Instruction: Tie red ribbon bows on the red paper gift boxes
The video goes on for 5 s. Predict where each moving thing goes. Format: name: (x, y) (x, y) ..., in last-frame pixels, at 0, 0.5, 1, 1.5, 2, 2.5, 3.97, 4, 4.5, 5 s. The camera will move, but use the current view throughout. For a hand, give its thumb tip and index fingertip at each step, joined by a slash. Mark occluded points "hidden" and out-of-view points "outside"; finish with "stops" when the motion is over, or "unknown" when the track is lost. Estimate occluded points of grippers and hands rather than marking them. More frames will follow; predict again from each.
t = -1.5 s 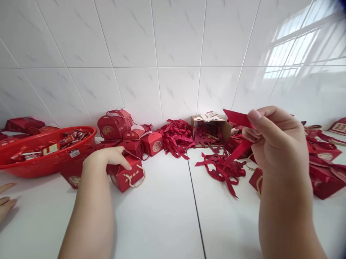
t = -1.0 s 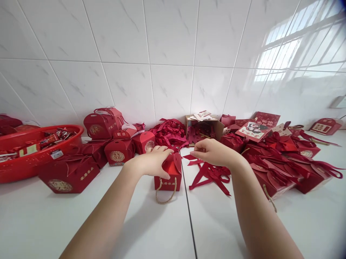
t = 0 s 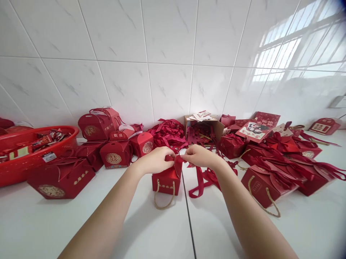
red gift box with gold rope handle: (167, 178) (169, 176) (169, 176) (171, 176) (172, 178) (171, 180) (172, 183) stops
red satin ribbon: (200, 176) (188, 176) (195, 168) (189, 182) (190, 183) (187, 180) (165, 160) (165, 159) (172, 163) (172, 164)
left hand: (176, 162)/(177, 162) (170, 137)/(168, 139) (167, 159)/(166, 154) (170, 155)/(171, 149) (173, 155)/(172, 152) (160, 156)/(159, 157) (150, 164)/(144, 163) (146, 165)/(140, 164) (163, 155)/(160, 162) (158, 165)/(154, 168)
right hand: (180, 158)/(192, 162) (175, 144)/(175, 146) (212, 128)/(211, 140) (173, 154)/(177, 160) (172, 153)/(175, 162) (173, 154)/(174, 161) (173, 153)/(172, 156) (175, 151)/(174, 154) (182, 167)/(186, 173) (190, 169)/(194, 170)

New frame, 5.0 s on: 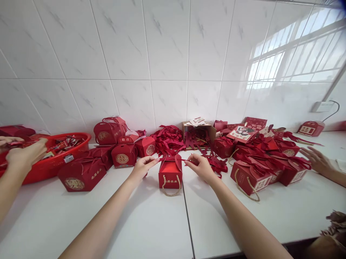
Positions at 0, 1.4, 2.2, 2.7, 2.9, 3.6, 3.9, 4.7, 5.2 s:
red gift box with gold rope handle: (170, 173) (170, 173) (170, 173) (170, 173) (170, 173) (173, 174) (173, 173) (185, 198) (185, 198)
red satin ribbon: (171, 159) (175, 164) (174, 162) (174, 160) (174, 160) (175, 157) (175, 155) (187, 176) (184, 174)
left hand: (160, 159)/(157, 163) (160, 167)/(153, 170) (158, 168)/(160, 163) (152, 162)/(152, 160) (150, 161)/(149, 161) (144, 137)/(141, 136) (147, 125)/(146, 127) (162, 130)/(163, 134) (177, 129)/(177, 139)
right hand: (185, 162)/(188, 163) (196, 168)/(197, 167) (191, 178)/(186, 172) (196, 154)/(192, 158) unknown

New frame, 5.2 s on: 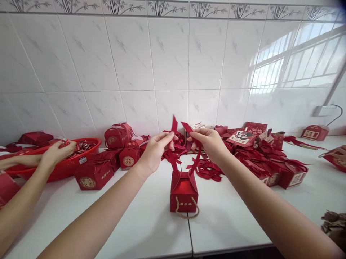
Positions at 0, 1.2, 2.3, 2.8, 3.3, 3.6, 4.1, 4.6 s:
red gift box with gold rope handle: (184, 193) (184, 193) (184, 193) (186, 192) (185, 200) (185, 200) (184, 201) (180, 200)
red satin ribbon: (183, 171) (181, 156) (182, 182) (184, 182) (184, 183) (183, 183) (182, 183) (178, 186)
left hand: (176, 133)/(176, 141) (165, 154)/(161, 163) (175, 181)/(167, 185) (172, 190)/(171, 198) (176, 187)/(184, 190) (178, 187)/(186, 186) (179, 184)/(184, 188) (174, 178)/(170, 187)
right hand: (190, 133)/(190, 134) (204, 149)/(199, 150) (190, 178)/(193, 177) (198, 176)/(200, 184) (180, 185)/(181, 188) (186, 188)/(187, 188) (188, 190)/(188, 190) (194, 185)/(194, 186)

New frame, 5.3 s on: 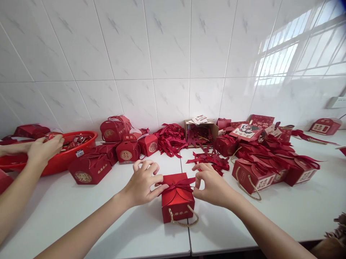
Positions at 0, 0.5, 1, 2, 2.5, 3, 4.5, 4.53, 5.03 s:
red gift box with gold rope handle: (177, 200) (178, 201) (191, 172) (251, 118) stops
red satin ribbon: (176, 184) (179, 183) (192, 162) hidden hidden hidden hidden hidden hidden
red gift box with red cord handle: (128, 152) (128, 152) (128, 152) (130, 148) (128, 150) (141, 168) (165, 195) stops
red satin ribbon: hidden hidden hidden hidden (204, 163) (196, 176) (200, 193) (200, 193) (211, 194)
left hand: (166, 182)/(157, 185) (167, 184)/(163, 182) (156, 168)/(157, 167) (146, 151)/(130, 143) (134, 150)/(113, 148) (142, 178)/(134, 162) (131, 197)/(130, 229) (112, 183)/(112, 215) (71, 140)/(66, 150)
right hand: (197, 190)/(198, 192) (193, 219)/(184, 170) (199, 176)/(203, 149) (187, 181)/(184, 169) (194, 176)/(191, 168) (205, 199)/(194, 204) (222, 176)/(219, 158) (219, 176)/(216, 158) (246, 144)/(243, 143)

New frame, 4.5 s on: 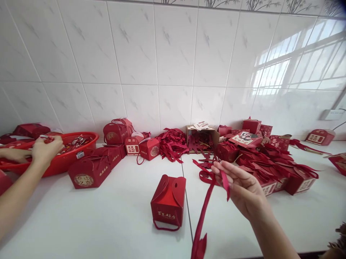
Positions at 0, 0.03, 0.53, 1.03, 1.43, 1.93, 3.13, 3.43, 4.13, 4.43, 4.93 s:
red gift box with red cord handle: (169, 201) (169, 201) (169, 201) (169, 201) (172, 203) (172, 205) (175, 202) (175, 203) (176, 204) (177, 203) (176, 200)
red satin ribbon: (208, 198) (208, 197) (218, 200) (223, 210) (216, 223) (216, 224) (195, 230) (197, 228) (198, 226) (199, 226) (196, 215)
left hand: (138, 201)/(135, 235) (119, 186)/(118, 219) (78, 141)/(72, 151) (128, 236)/(131, 203) (170, 190)/(175, 181) (175, 184)/(179, 184) (158, 182)/(153, 177) (156, 183)/(151, 177) (157, 177)/(157, 175) (168, 175)/(165, 185) (147, 177)/(146, 181)
right hand: (229, 181)/(225, 163) (226, 181)/(222, 164) (249, 150)/(247, 149) (233, 151)/(231, 153) (184, 188)/(193, 197) (180, 185)/(190, 187) (176, 173)/(177, 178) (174, 179)/(174, 185) (171, 181)/(169, 185) (171, 181)/(170, 186) (193, 181)/(199, 193)

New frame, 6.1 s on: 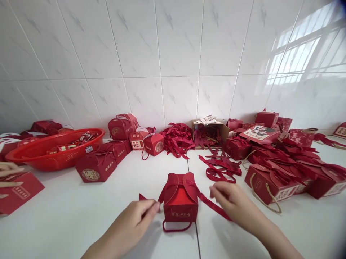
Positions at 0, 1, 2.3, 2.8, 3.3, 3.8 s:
red satin ribbon: (201, 196) (188, 180) (187, 184) (180, 159) (178, 160) (182, 185)
left hand: (158, 203)/(153, 220) (147, 174)/(148, 171) (175, 123)/(175, 118) (179, 150)/(176, 128) (176, 155)/(172, 127) (131, 189)/(139, 173)
right hand: (208, 187)/(215, 203) (222, 171)/(222, 171) (190, 124)/(190, 126) (187, 143)/(180, 149) (188, 155)/(174, 155) (243, 185)/(247, 194)

